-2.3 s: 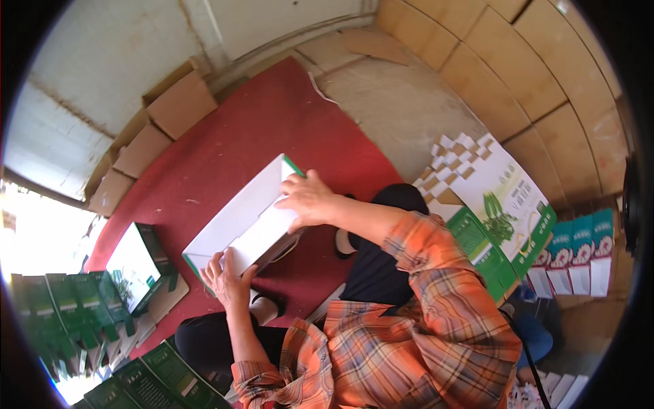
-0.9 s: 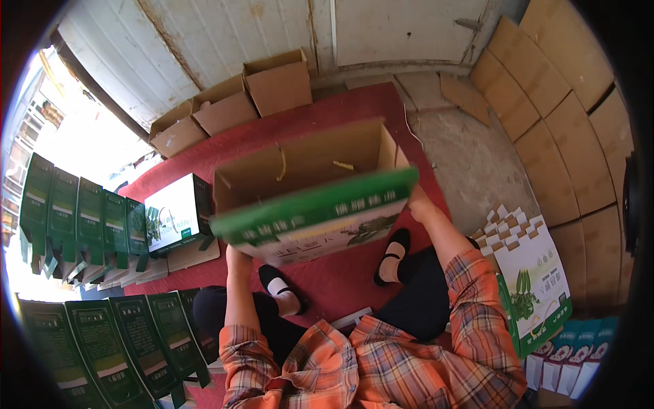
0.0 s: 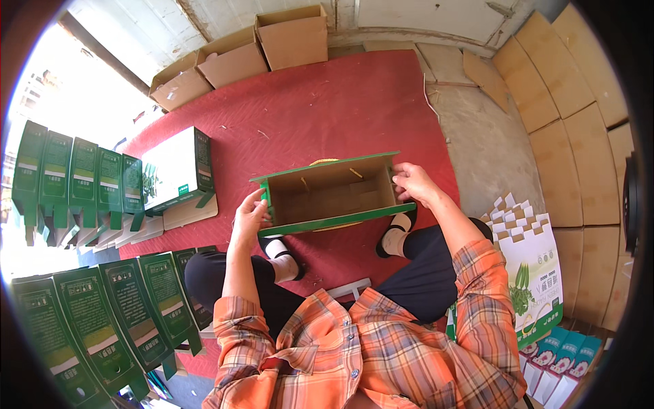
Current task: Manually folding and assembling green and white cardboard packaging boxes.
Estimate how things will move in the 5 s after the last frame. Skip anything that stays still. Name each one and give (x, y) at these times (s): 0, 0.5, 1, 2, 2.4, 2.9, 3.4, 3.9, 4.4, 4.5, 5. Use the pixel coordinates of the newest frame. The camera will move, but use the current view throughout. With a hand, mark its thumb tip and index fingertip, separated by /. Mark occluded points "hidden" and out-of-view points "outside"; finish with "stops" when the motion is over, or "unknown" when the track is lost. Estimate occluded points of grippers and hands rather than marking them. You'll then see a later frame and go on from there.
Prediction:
green and white cardboard box: (329, 194) (325, 195) (328, 192) (328, 193) (330, 193) (329, 193) (326, 193) (325, 187) (261, 128) (198, 122) (158, 172)
left hand: (266, 197)/(266, 188) (286, 213)/(275, 194) (313, 223)/(303, 195) (313, 231)/(308, 192) (313, 231)/(308, 192) (315, 229)/(308, 190) (314, 230)/(306, 192) (309, 223)/(307, 192) (249, 162)/(236, 157) (191, 153)/(195, 153) (159, 189)/(167, 187)
right hand: (394, 173)/(392, 167) (379, 171)/(381, 168) (376, 180)/(382, 175) (372, 213)/(358, 186) (373, 207)/(356, 183) (367, 218)/(355, 183) unknown

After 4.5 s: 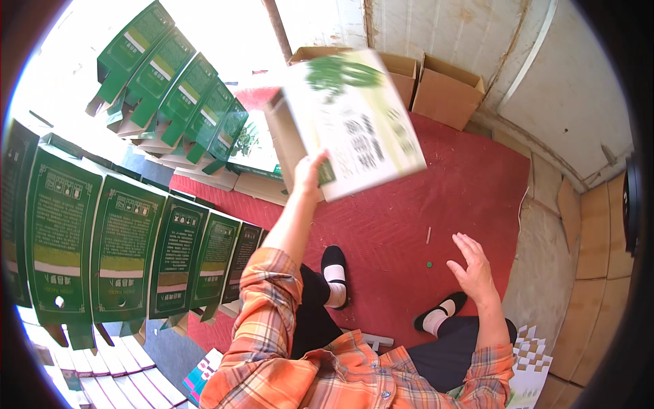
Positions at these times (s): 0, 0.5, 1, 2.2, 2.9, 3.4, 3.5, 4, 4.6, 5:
green and white cardboard box: (347, 125) (268, 139) (269, 131) (278, 136) stops
green and white cardboard box: (528, 378) (528, 378) (528, 378) (528, 378) outside outside outside hidden (552, 280) (492, 275)
left hand: (325, 148)/(325, 149) (260, 153)/(268, 156) (259, 148)/(265, 153) (352, 168)/(353, 154) (391, 259)/(399, 240) (389, 259)/(401, 243) (391, 261)/(404, 244) (397, 256)/(408, 238) (370, 182)/(366, 161) (367, 209)/(368, 197)
right hand: (451, 261)/(456, 235) (436, 269)/(437, 247) (429, 269)/(430, 248) (469, 270)/(479, 258) (465, 394)/(484, 387) (464, 401)/(480, 387) (470, 402)/(485, 389) unknown

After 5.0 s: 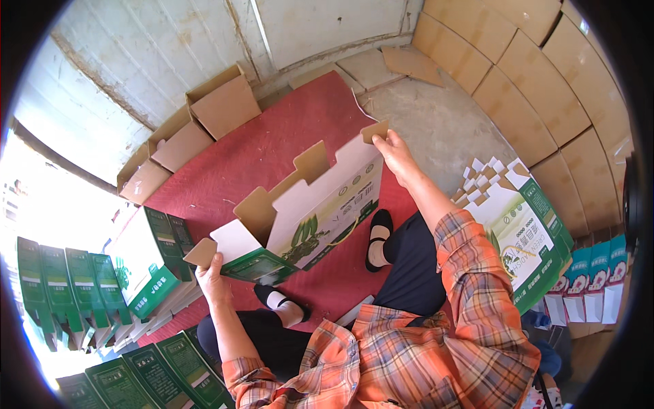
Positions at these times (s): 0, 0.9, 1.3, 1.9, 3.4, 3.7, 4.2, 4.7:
green and white cardboard box: (301, 210) (291, 223) (294, 223) (302, 222) (311, 228) (313, 228) (299, 228) (297, 225)
left hand: (216, 252)/(212, 243) (238, 251)/(238, 243) (229, 243)/(231, 238) (223, 237)/(189, 232) (271, 248)/(260, 239) (289, 260)/(275, 247) (281, 253)/(270, 241) (280, 263)/(255, 239)
right hand: (375, 135)/(373, 132) (356, 152)/(370, 128) (361, 180)/(356, 164) (378, 165)/(380, 170) (388, 166)/(383, 170) (385, 169)/(383, 172) (360, 207)/(360, 193) (356, 196)/(354, 187)

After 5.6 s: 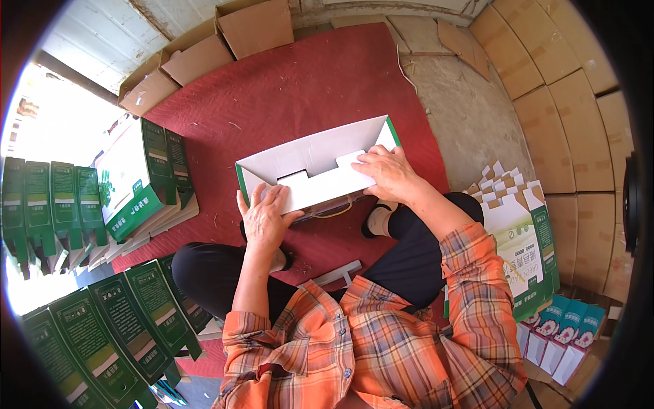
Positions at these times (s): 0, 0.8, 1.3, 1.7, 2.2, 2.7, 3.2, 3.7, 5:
green and white cardboard box: (319, 171) (325, 175) (322, 167) (310, 140) (308, 171) (309, 175) (309, 178) (308, 176) (302, 179)
left hand: (299, 212)/(284, 184) (266, 194)/(249, 172) (230, 171)/(249, 172) (221, 178)/(230, 166) (228, 183)/(237, 181) (249, 187)/(251, 182) (260, 189)/(255, 184) (293, 217)/(285, 181) (295, 212)/(289, 178)
right hand: (368, 188)/(356, 164) (392, 123)/(392, 122) (394, 125)/(388, 132) (411, 119)/(402, 124) (380, 146)/(371, 142) (369, 155)/(366, 147) (366, 160)/(365, 146) (357, 184)/(356, 165) (362, 192)/(343, 152)

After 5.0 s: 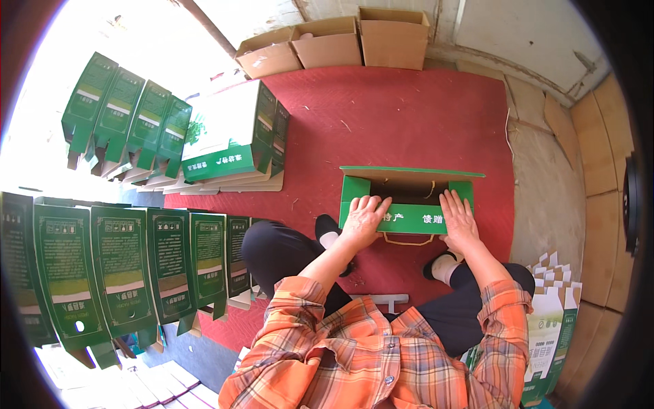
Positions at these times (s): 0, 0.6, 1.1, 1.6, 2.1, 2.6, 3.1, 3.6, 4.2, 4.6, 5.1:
green and white cardboard box: (407, 202) (374, 136) (217, 99) (208, 112) (198, 112) (224, 113) stops
green and white cardboard box: (547, 337) (547, 337) (547, 337) (547, 337) (547, 337) (547, 337) (537, 349) (529, 351) (564, 338) (599, 276) (500, 157)
left hand: (380, 229)/(390, 196) (361, 180)/(335, 159) (213, 117)/(221, 115) (196, 130)/(201, 130) (188, 138)/(197, 148) (347, 220)/(357, 199) (359, 229)/(365, 209) (361, 230)/(365, 210) (366, 231)/(370, 209) (370, 218)/(375, 198) (323, 154)/(306, 134)
right hand: (443, 235)/(443, 193) (453, 208)/(451, 184) (446, 217)/(444, 196) (440, 221)/(439, 202) (432, 224)/(431, 206) (468, 197)/(472, 179) (520, 305)/(531, 298) (497, 338)/(513, 320) (556, 349)/(566, 336) unknown

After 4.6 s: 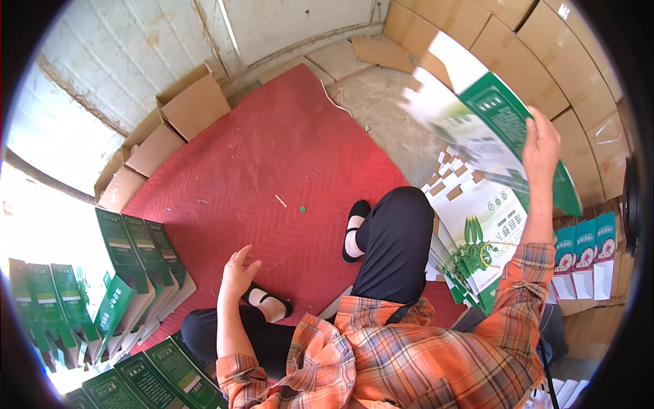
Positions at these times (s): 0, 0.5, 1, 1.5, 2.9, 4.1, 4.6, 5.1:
green and white cardboard box: (485, 128) (263, 154) (264, 210) (267, 219) (258, 209) (244, 213) (245, 213) (252, 221)
left hand: (258, 262)/(251, 244) (185, 245)/(168, 237) (211, 255)/(203, 249) (202, 270)/(186, 255) (212, 260)/(196, 241) (229, 248)/(208, 217) (210, 244)/(200, 232) (215, 239)/(204, 228)
right hand: (530, 118)/(528, 105) (383, 105)/(373, 97) (324, 149)/(345, 119) (324, 155)/(348, 114) (333, 161)/(314, 127) (315, 177)/(295, 159) (313, 175)/(294, 144) (316, 171)/(298, 158)

